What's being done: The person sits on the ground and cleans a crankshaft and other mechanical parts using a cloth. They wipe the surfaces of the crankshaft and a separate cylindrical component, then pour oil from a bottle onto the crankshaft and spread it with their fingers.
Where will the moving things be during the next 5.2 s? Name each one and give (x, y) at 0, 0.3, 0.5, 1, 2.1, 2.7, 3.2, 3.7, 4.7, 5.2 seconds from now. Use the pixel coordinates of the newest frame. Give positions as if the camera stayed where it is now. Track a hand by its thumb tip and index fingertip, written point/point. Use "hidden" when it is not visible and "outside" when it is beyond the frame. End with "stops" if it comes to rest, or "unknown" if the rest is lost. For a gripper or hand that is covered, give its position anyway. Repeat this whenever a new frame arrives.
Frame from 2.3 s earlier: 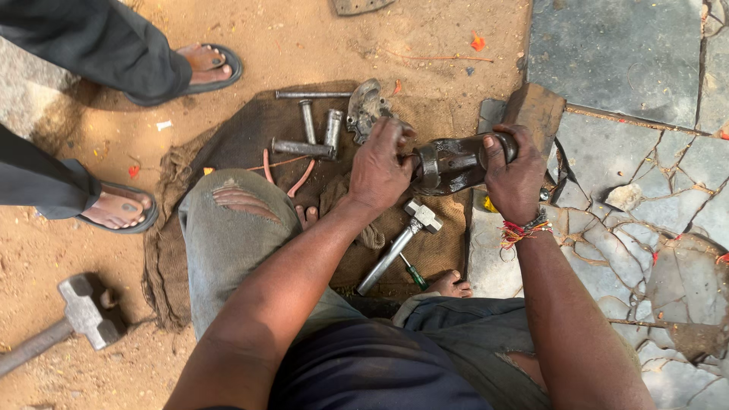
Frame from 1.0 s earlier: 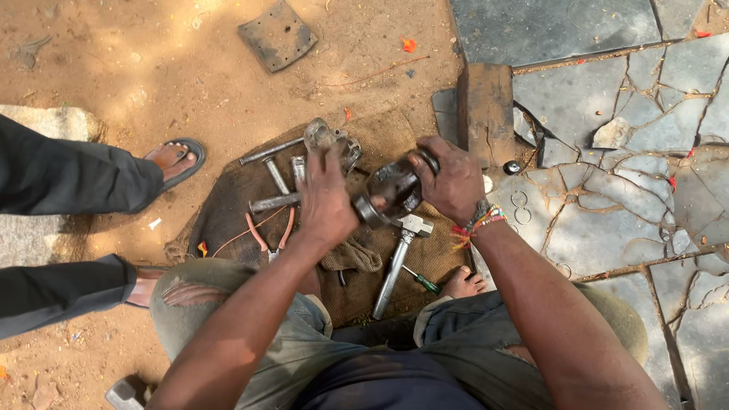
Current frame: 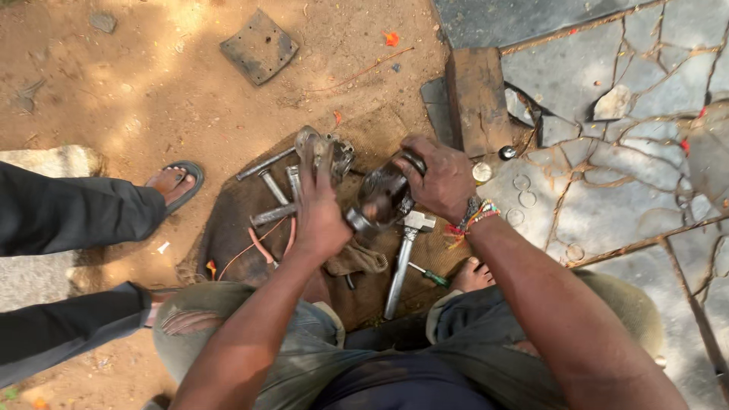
dark metal crankshaft: (384, 195) (384, 190) (381, 186) (379, 180) (378, 189) (380, 189) (381, 186) (382, 180) (390, 189) (384, 187)
left hand: (364, 221)/(330, 166) (364, 228)/(344, 206) (335, 217)/(312, 164) (330, 197)/(298, 152) (353, 232)/(343, 233) (357, 246)/(360, 245) (352, 247)/(351, 245) (362, 245)/(359, 249) (360, 239)/(368, 232) (341, 265)/(341, 238)
right hand: (397, 161)/(405, 146) (400, 156)/(407, 142) (399, 149)/(408, 135) (402, 148)/(412, 141) (394, 153)/(402, 137) (390, 157)/(402, 138) (392, 150)/(402, 133) (392, 146)/(403, 130) (400, 157)/(407, 140) (395, 154)/(408, 137)

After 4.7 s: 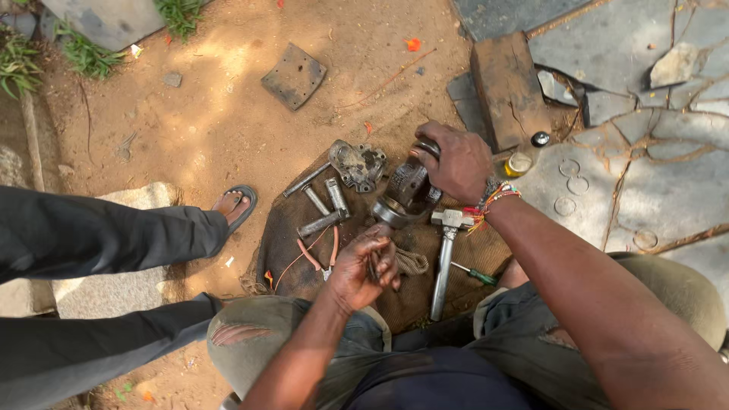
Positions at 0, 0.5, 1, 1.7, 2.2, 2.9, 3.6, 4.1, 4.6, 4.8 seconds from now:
dark metal crankshaft: (407, 184) (400, 183) (393, 188) (394, 185) (392, 181) (389, 185) (398, 184) (392, 190) (399, 179) (399, 184)
brown striped cloth: (410, 262) (410, 262) (398, 263) (331, 229) (362, 243) (375, 269) (394, 265) (364, 237) (394, 261) (389, 262)
left hand: (380, 235)/(389, 228) (372, 261)/(371, 235) (411, 267)/(394, 246) (354, 237)/(345, 230) (378, 242)/(368, 224) (385, 235)/(375, 223) (376, 238)/(390, 234) (380, 268)/(375, 248) (379, 220)/(380, 218) (362, 239)/(371, 228)
right hand: (414, 152)/(420, 134) (408, 149)/(420, 132) (402, 157)/(412, 136) (401, 147)/(406, 131) (401, 146)/(406, 130) (399, 153)/(406, 137) (404, 156)/(412, 139) (400, 156)/(409, 140) (407, 150)/(416, 136) (400, 152)/(407, 135)

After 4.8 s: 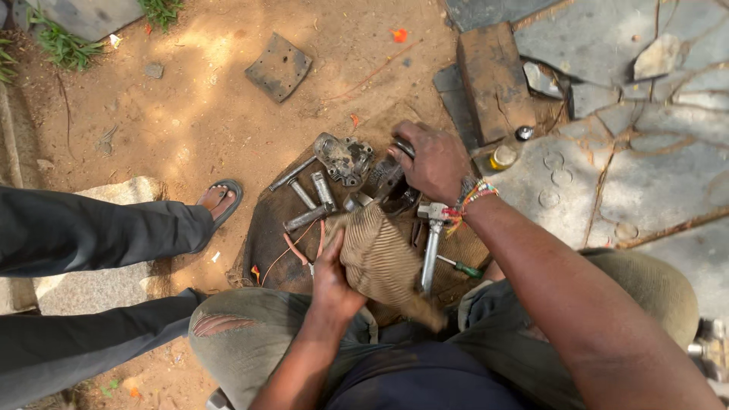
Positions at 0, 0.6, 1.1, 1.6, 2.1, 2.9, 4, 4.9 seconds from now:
dark metal crankshaft: (390, 182) (394, 178) (388, 180) (398, 178) (392, 187) (362, 203) (399, 179) (382, 197)
brown striped cloth: (378, 260) (352, 184) (389, 251) (379, 230) (372, 225) (393, 290) (470, 262) (475, 165)
left hand: (352, 237)/(362, 227) (348, 219)/(337, 204) (361, 216)/(375, 219) (339, 214)/(355, 204) (377, 250)/(367, 238) (370, 269)/(408, 257) (391, 182)/(378, 147) (381, 167)/(388, 134)
right hand: (390, 151)/(398, 134) (394, 150)/(402, 134) (400, 145)/(406, 129) (402, 156)/(410, 138) (397, 153)/(405, 135) (386, 296)/(382, 244) (521, 224)/(492, 219) (465, 209)/(465, 198)

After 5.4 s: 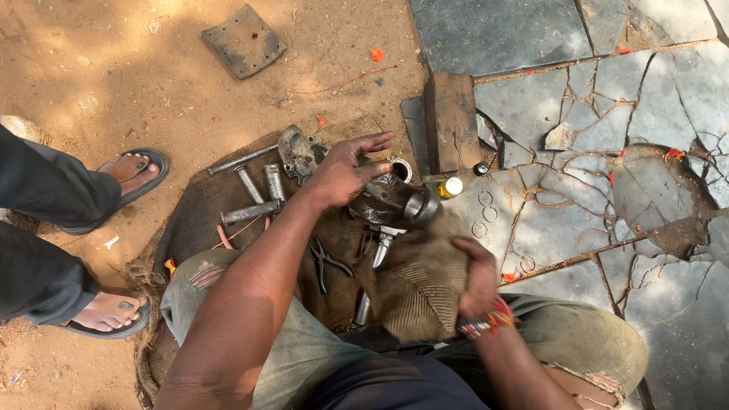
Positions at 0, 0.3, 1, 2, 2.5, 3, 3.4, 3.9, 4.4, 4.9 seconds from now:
dark metal crankshaft: (393, 202) (393, 203) (395, 206) (401, 205) (402, 213) (400, 217) (398, 214) (402, 212) (396, 196) (412, 183)
brown striped cloth: (421, 285) (425, 261) (415, 282) (439, 163) (398, 199) (394, 199) (395, 197) (397, 190) (439, 212) (380, 240)
left hand: (387, 171)/(390, 138) (381, 142)/(391, 136) (393, 154)/(391, 134) (393, 157)/(379, 135) (393, 165)/(379, 141) (394, 163)/(386, 139) (393, 162)/(382, 135) (394, 160)/(386, 134) (387, 170)/(385, 139) (369, 170)/(356, 150)
right hand: (456, 239)/(436, 233) (435, 245)/(422, 230) (450, 248)/(443, 225) (437, 151)/(436, 135) (409, 207)/(406, 198) (398, 208)/(399, 195) (398, 192)/(397, 184) (398, 195)/(400, 188) (422, 244)/(427, 231) (388, 233)/(391, 212)

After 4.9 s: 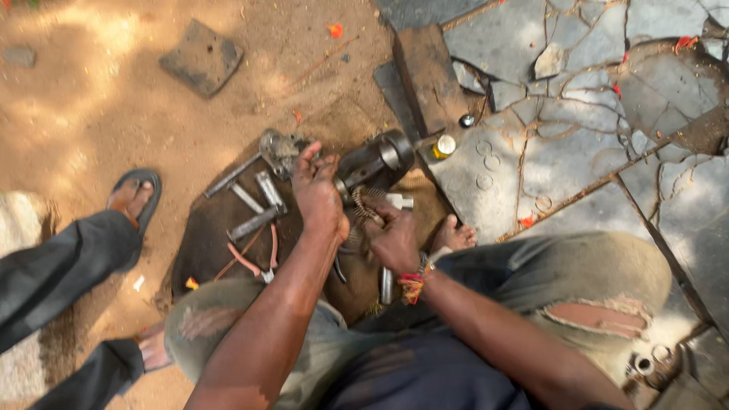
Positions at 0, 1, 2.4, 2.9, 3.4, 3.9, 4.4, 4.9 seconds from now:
brown striped cloth: (362, 228) (372, 210) (376, 206) (342, 224) (351, 233) (364, 195) (377, 207) (365, 168)
left hand: (334, 163)/(317, 145) (325, 164)/(324, 150) (332, 161)/(330, 149) (326, 163)/(323, 150) (324, 156)/(323, 143) (331, 159)/(331, 146) (339, 159)/(329, 142) (345, 179)/(337, 151)
right hand: (369, 219)/(368, 198) (383, 214)/(375, 199) (377, 219)/(380, 188) (366, 210)/(360, 190) (361, 205)/(355, 190) (373, 215)/(374, 191) (380, 215)/(379, 194) (379, 209)/(371, 157)

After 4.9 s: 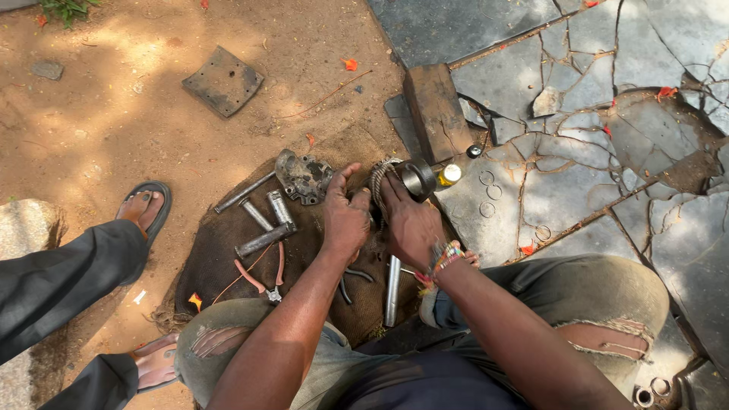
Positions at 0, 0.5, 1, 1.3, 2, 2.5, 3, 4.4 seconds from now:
dark metal crankshaft: (399, 186) (394, 192) (395, 195) (398, 195) (398, 195) (392, 200) (384, 202) (394, 212)
brown striped cloth: (384, 188) (385, 228) (383, 257) (401, 247) (368, 295) (304, 164) (390, 190) (380, 189)
left hand: (364, 197)/(357, 170) (361, 187)/(348, 162) (359, 176)/(347, 164) (365, 197)/(335, 164) (363, 292)/(355, 276) (320, 148)/(318, 144) (383, 196)/(383, 172) (394, 206)/(388, 193)
right hand: (396, 227)/(390, 177) (391, 255)/(398, 215) (402, 240)/(396, 235) (422, 223)/(410, 218) (369, 309)/(369, 281) (419, 156)/(417, 160) (404, 162)/(395, 164) (401, 164)/(393, 151)

